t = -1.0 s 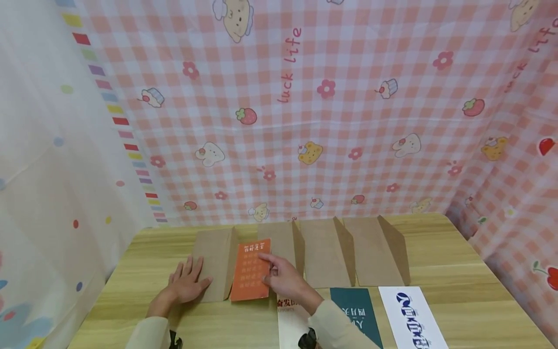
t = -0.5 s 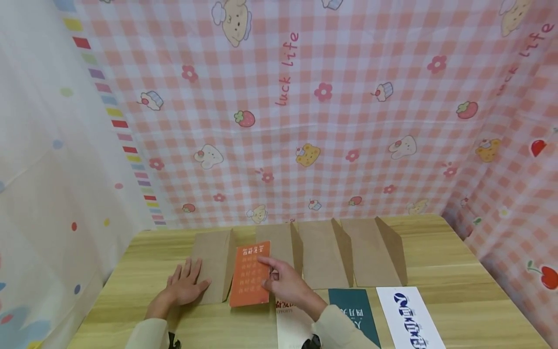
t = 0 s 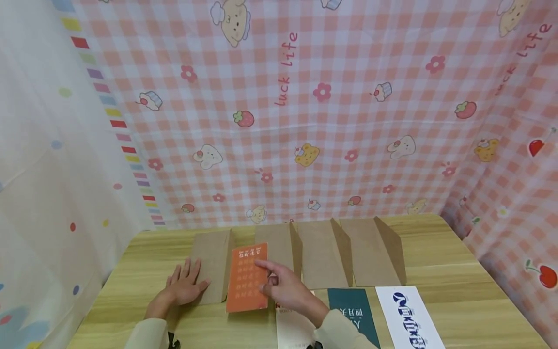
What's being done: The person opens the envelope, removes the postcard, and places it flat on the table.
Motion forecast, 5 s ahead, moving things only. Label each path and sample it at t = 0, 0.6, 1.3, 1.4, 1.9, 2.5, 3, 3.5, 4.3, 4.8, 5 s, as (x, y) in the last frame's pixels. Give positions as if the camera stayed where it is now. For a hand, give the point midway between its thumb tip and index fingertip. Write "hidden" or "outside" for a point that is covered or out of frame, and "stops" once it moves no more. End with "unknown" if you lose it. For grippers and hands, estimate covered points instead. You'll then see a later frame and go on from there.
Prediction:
orange postcard: (248, 278) (243, 293) (239, 309) (239, 310) (240, 313) (240, 317) (239, 322) (239, 326) (243, 331) stops
right hand: (255, 269) (251, 284) (246, 299) (246, 301) (246, 304) (246, 308) (246, 312) (246, 317) (250, 323) stops

